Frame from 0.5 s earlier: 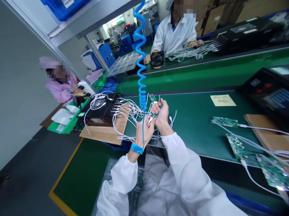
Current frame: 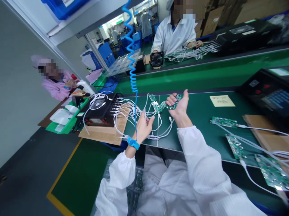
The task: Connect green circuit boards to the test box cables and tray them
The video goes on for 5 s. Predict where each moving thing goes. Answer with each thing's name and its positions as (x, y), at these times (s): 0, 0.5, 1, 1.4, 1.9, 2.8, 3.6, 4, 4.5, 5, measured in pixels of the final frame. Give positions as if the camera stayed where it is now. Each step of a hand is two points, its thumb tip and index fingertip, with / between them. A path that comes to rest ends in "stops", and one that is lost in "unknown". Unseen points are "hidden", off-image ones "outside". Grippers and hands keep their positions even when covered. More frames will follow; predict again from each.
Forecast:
green circuit board stack: (174, 102) (171, 106) (167, 104) (165, 104) (155, 107) (157, 100) (159, 102) (163, 100) (174, 103) (169, 102)
green circuit board: (158, 108) (161, 106) (163, 106) (163, 104) (152, 108) (153, 103) (157, 103) (162, 102) hidden hidden
white test cable: hidden hidden hidden hidden (157, 115) (153, 109) (154, 106) (155, 111) hidden hidden
left hand: (154, 117)/(148, 111) (154, 107)/(152, 103) (155, 103)/(154, 102) (157, 100)/(153, 107) (155, 98)/(152, 108) (158, 108)/(155, 110) (158, 106)/(157, 110) (157, 110)/(156, 115) (163, 107)/(159, 108) (154, 97)/(157, 95)
right hand: (188, 83)/(178, 96) (173, 88)/(172, 99) (158, 99)/(162, 102) (156, 98)/(157, 104) (154, 91)/(154, 101) (162, 84)/(157, 95) (163, 93)/(163, 94) (172, 90)/(171, 91) (179, 86)/(178, 95) unknown

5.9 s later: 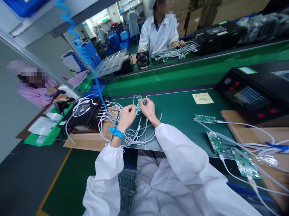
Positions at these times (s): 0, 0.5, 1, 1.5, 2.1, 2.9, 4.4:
green circuit board stack: (145, 103) (154, 99) (162, 95) (153, 106) (142, 98) (141, 96) (168, 91)
green circuit board: (139, 98) (139, 98) (139, 98) (140, 100) (137, 95) (140, 93) (167, 87)
white test cable: hidden hidden hidden hidden (130, 100) (133, 102) (132, 106)
left hand: (134, 106)/(133, 114) (134, 113)/(136, 118) (149, 116)/(141, 114) (137, 100)/(136, 95) (129, 105)/(130, 97) (132, 102)/(136, 110) (136, 105)/(136, 111)
right hand: (139, 100)/(140, 102) (141, 95)/(144, 97) (162, 90)/(162, 89) (149, 96)/(151, 95) (135, 99)/(137, 94) (135, 95)/(136, 95) (163, 84)/(164, 86)

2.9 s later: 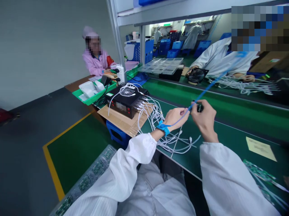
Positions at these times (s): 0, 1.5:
green circuit board stack: (199, 107) (225, 118)
green circuit board: (194, 104) (225, 113)
white test cable: (189, 109) (178, 111)
left hand: (188, 108)/(186, 118) (184, 113)/(180, 118)
right hand: (193, 104)/(193, 104) (222, 108)/(225, 110)

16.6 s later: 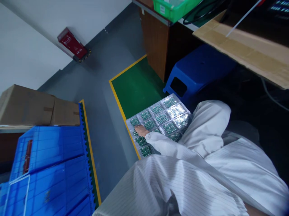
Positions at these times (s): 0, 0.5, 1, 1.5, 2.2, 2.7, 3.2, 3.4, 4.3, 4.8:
bunch of green circuit boards: (137, 131) (136, 130) (188, 146) hidden hidden hidden hidden hidden hidden hidden

